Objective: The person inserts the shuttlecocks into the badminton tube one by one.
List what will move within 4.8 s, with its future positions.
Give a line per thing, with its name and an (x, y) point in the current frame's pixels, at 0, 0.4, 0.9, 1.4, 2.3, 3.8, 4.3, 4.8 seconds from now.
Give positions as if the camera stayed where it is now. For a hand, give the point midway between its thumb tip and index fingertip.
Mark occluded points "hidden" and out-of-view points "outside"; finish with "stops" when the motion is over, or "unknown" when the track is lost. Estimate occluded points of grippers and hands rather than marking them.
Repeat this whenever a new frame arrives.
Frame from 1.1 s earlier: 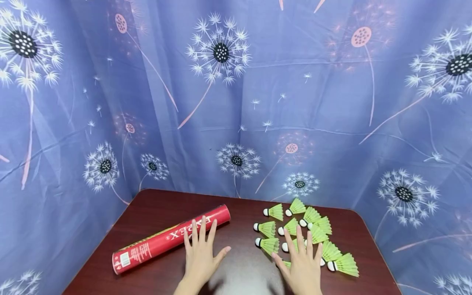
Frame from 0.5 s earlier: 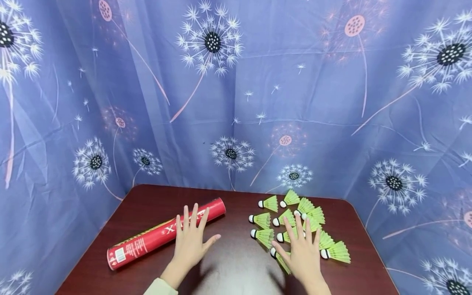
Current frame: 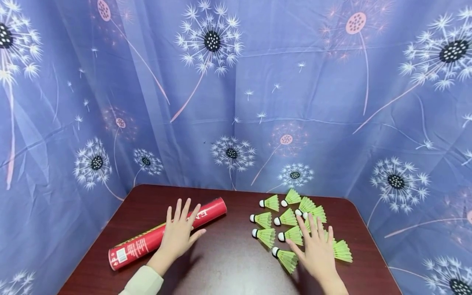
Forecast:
red badminton tube: (168, 234) (168, 234) (168, 234) (168, 234) (168, 233) (172, 229) (176, 228) (176, 230)
yellow-green shuttlecock: (341, 252) (341, 252) (341, 252) (341, 252) (341, 252) (352, 240) (334, 222) (310, 215)
left hand: (205, 217) (199, 217) (191, 220) (188, 225) (188, 225) (193, 223) (198, 225) (199, 227)
right hand: (293, 228) (303, 227) (316, 230) (335, 236) (350, 253) (369, 250) (351, 233) (319, 225)

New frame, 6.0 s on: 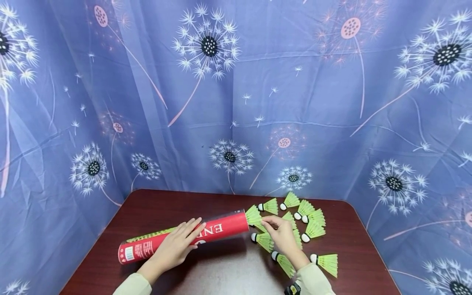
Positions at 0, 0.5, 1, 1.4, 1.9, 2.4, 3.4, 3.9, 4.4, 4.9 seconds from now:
red badminton tube: (184, 237) (184, 237) (183, 237) (183, 237) (182, 239) (181, 240) (178, 242) stops
right hand: (263, 222) (255, 226) (251, 229) (250, 233) (251, 233) (276, 226) (317, 232) (329, 237) (337, 245) (342, 258)

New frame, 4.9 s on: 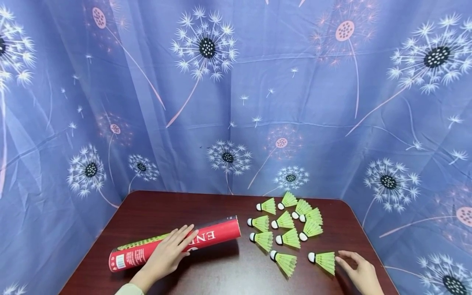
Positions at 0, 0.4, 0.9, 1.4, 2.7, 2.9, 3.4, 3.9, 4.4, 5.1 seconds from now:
yellow-green shuttlecock: (324, 261) (324, 261) (323, 261) (321, 259) (319, 244) (316, 241) (309, 236) (297, 231) (284, 225) (267, 223)
right hand: (339, 255) (339, 258) (337, 261) (335, 263) (335, 251) (332, 248) (323, 241) (311, 235) (299, 230) (281, 226)

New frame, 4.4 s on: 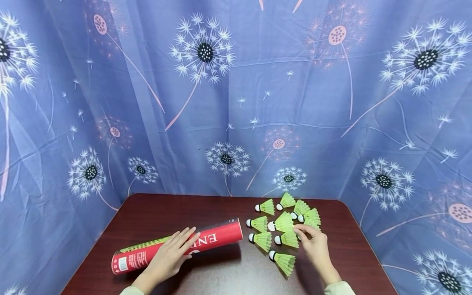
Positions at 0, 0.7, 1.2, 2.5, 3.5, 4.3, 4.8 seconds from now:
yellow-green shuttlecock: (282, 224) (265, 222) (256, 223) (246, 230) hidden hidden hidden
right hand: (297, 229) (279, 225) (268, 226) (252, 234) (247, 237) (253, 235) (272, 233)

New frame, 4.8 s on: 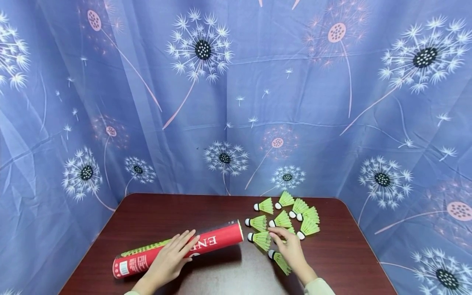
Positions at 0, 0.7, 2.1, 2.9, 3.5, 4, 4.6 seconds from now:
yellow-green shuttlecock: (290, 233) (290, 233) (290, 233) (286, 237) (285, 233) (284, 229) (279, 225)
right hand: (271, 232) (294, 228) (296, 239) (296, 239) (295, 235) (294, 231) (290, 228)

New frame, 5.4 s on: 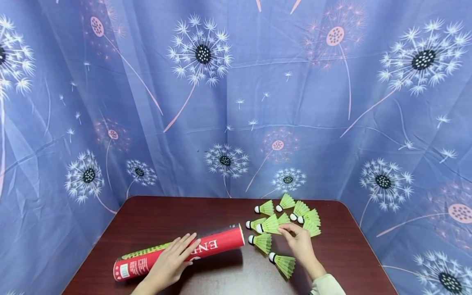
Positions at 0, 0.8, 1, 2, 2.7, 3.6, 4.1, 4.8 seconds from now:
yellow-green shuttlecock: (268, 226) (254, 228) (251, 228) (245, 231) (243, 233) hidden hidden hidden
right hand: (281, 230) (267, 230) (262, 231) (252, 237) (246, 239) (247, 241) (267, 238) (295, 244)

